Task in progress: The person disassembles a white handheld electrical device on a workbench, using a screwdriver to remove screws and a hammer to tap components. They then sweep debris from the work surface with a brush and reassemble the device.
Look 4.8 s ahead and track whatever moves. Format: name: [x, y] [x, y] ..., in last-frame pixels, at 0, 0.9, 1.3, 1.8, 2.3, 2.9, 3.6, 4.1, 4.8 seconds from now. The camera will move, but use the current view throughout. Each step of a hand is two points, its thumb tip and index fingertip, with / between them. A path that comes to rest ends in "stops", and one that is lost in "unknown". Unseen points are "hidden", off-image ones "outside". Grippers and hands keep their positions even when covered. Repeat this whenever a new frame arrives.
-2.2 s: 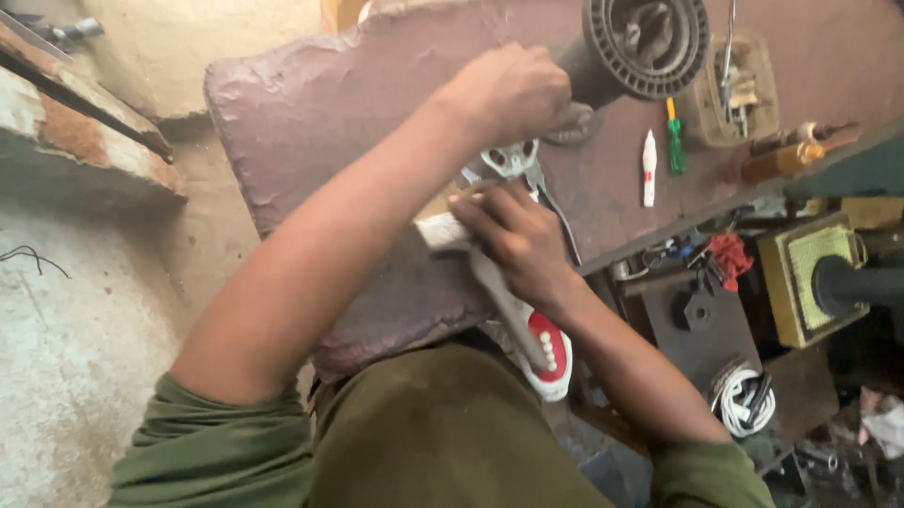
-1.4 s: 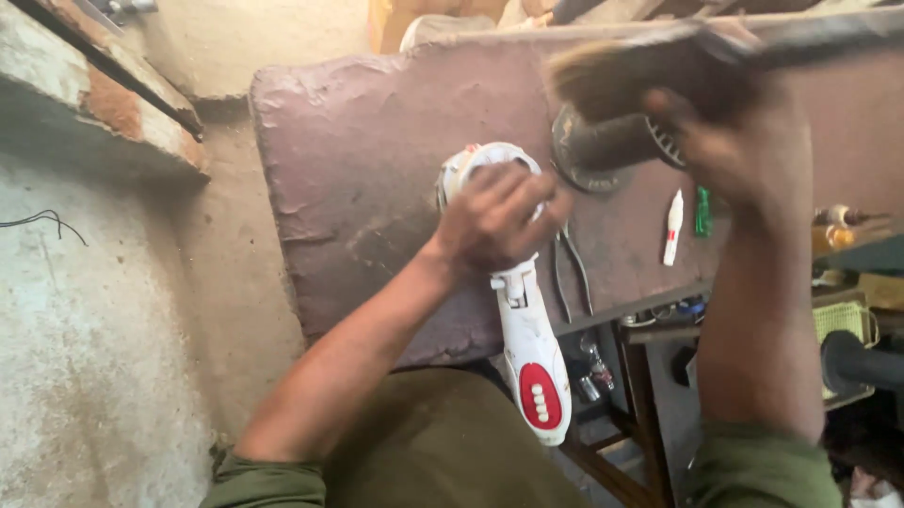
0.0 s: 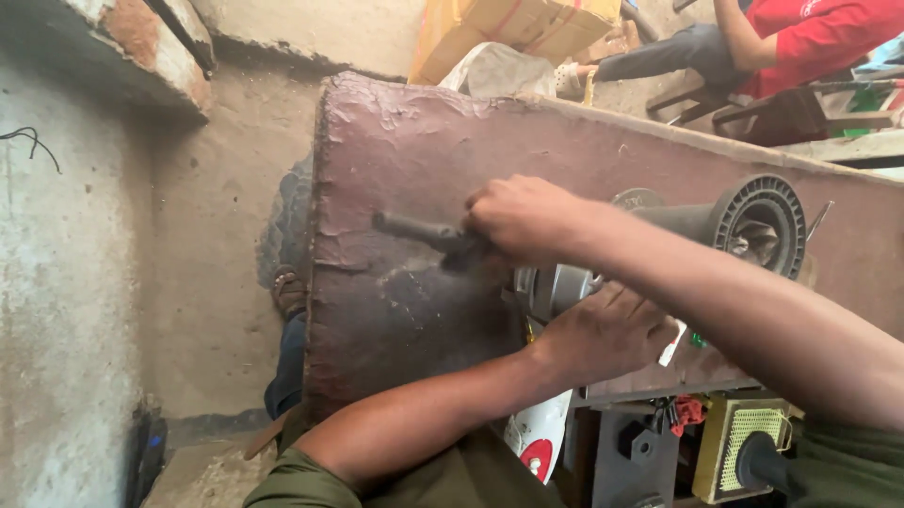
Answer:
paintbrush with dark handle: [463, 243] [624, 142] [617, 181] [623, 231] [661, 160] [655, 203] [514, 246] [469, 286] [479, 290]
white fan motor with handle-like stand: [551, 353] [561, 336] [562, 334] [527, 340] [530, 349] [534, 355] [538, 369] [527, 370] [534, 376]
left hand: [647, 330]/[649, 321] [582, 308]/[497, 241] [575, 319]/[493, 248] [471, 320]/[433, 258] [472, 298]/[427, 248] [476, 375]/[465, 274] [464, 387]/[472, 288] [456, 384]/[447, 290] [456, 398]/[468, 296]
right hand: [498, 221]/[493, 212] [631, 183]/[608, 171] [615, 223]/[606, 203] [609, 237]/[619, 215] [603, 192]/[604, 177] [606, 229]/[593, 215] [533, 257]/[531, 251] [524, 255]/[538, 246] [513, 281]/[514, 270]

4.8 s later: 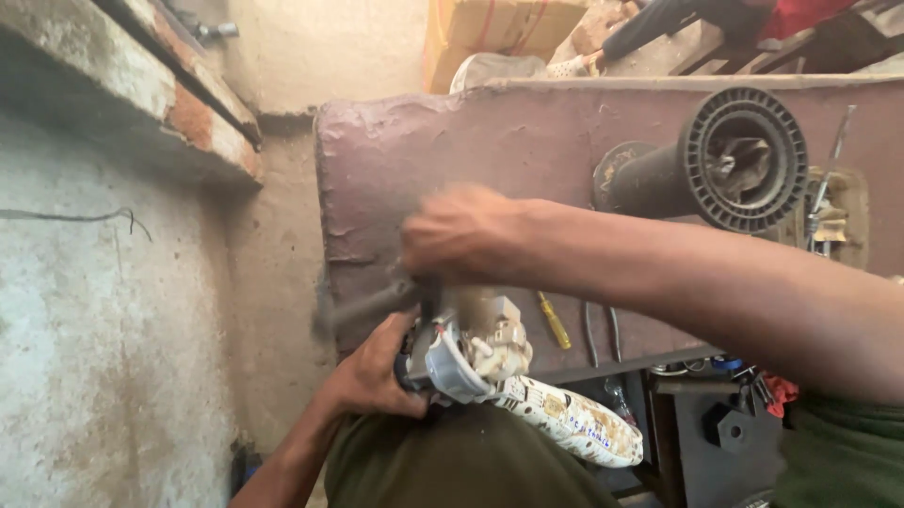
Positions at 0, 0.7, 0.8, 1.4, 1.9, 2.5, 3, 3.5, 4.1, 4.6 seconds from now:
paintbrush with dark handle: [417, 296] [419, 312] [427, 286] [494, 276] [425, 330] [519, 301] [587, 337] [641, 288] [599, 328] [596, 313]
white fan motor with handle-like stand: [501, 381] [486, 393] [484, 392] [490, 386] [490, 382] [491, 378] [485, 363] [499, 361] stops
left hand: [424, 404]/[431, 304] [409, 410]/[425, 309] [411, 412]/[427, 309] [408, 408]/[427, 304] [416, 403]/[423, 302] [417, 403]/[423, 300] [411, 393]/[410, 293] [401, 400]/[422, 299] [409, 401]/[428, 304] [408, 406]/[425, 305]
right hand: [448, 285]/[453, 275] [445, 288]/[447, 281] [443, 285]/[459, 277] [490, 271]/[480, 275] [479, 280]/[485, 268] [553, 296]/[543, 292] [565, 310]/[554, 289] [590, 289]/[568, 275] [581, 321]/[572, 310] [574, 319]/[578, 285]

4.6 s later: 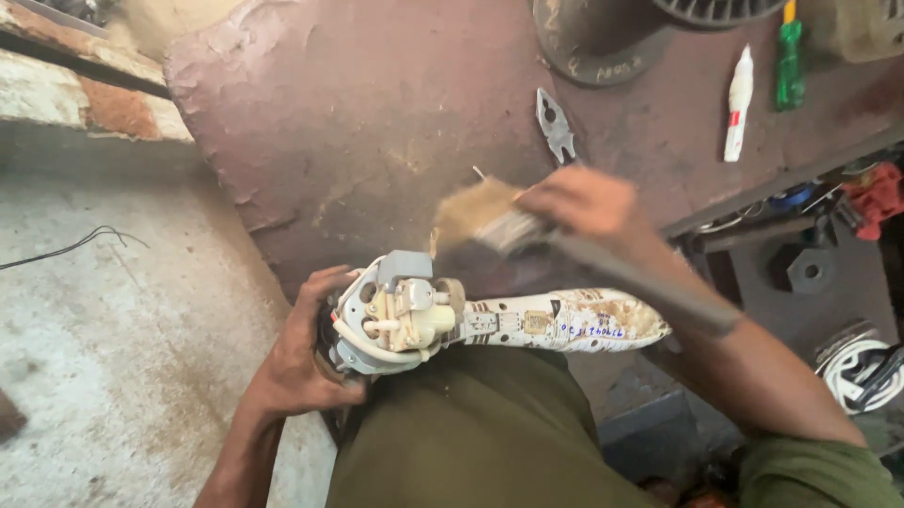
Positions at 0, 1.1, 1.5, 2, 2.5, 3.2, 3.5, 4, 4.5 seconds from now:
paintbrush with dark handle: [544, 237] [558, 291] [480, 283] [461, 305] [496, 328] [507, 282] [503, 222] [486, 230] [491, 88]
white fan motor with handle-like stand: [459, 319] [436, 320] [436, 321] [427, 328] [396, 308] [418, 316] [434, 313] stops
left hand: [364, 387]/[352, 275] [384, 359]/[357, 269] [383, 372]/[359, 268] [373, 368]/[349, 266] [357, 346]/[332, 256] [357, 359]/[327, 260] [371, 372]/[327, 273] [371, 371]/[320, 274] [376, 378]/[328, 291]
right hand: [520, 251]/[511, 208] [517, 293]/[503, 273] [497, 276]/[485, 269] [489, 293]/[475, 278] [501, 308]/[479, 274] [518, 284]/[501, 252] [548, 237]/[533, 215] [518, 228]/[523, 214] [509, 119]/[499, 111]

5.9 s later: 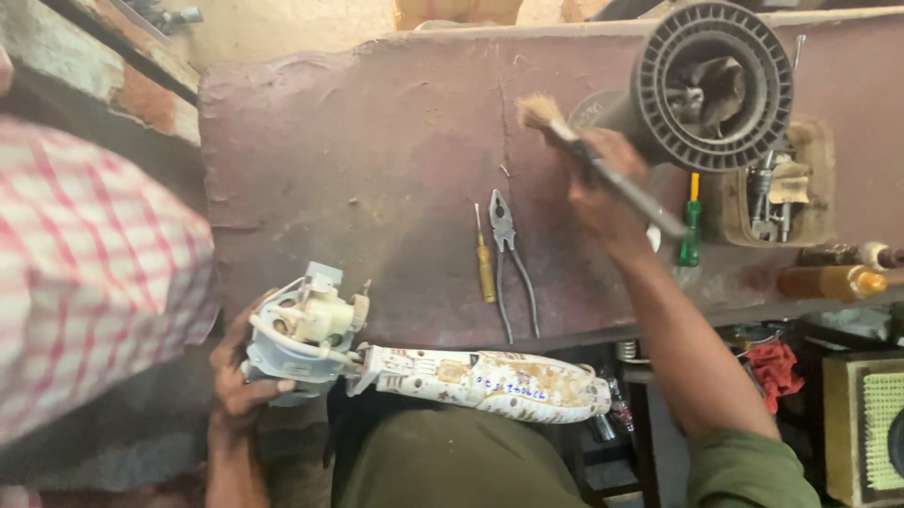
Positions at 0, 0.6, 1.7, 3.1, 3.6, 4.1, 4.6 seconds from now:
paintbrush with dark handle: [582, 152] [516, 83] [509, 66] [415, 78] [410, 161] [341, 278] [372, 87]
white fan motor with handle-like stand: [367, 360] [369, 353] [384, 361] [358, 385] [372, 392] [362, 392] [366, 386]
left hand: [287, 384]/[274, 294] [295, 361]/[282, 282] [298, 390]/[289, 301] [284, 431]/[276, 333] [304, 439]/[297, 341] [305, 438]/[303, 341] [299, 431]/[299, 336]
right hand: [556, 151]/[561, 135] [542, 117]/[534, 94] [505, 104]/[517, 116] [384, 155]/[393, 137] [410, 173]/[398, 157] [370, 218]/[351, 190] [391, 78]/[403, 65]

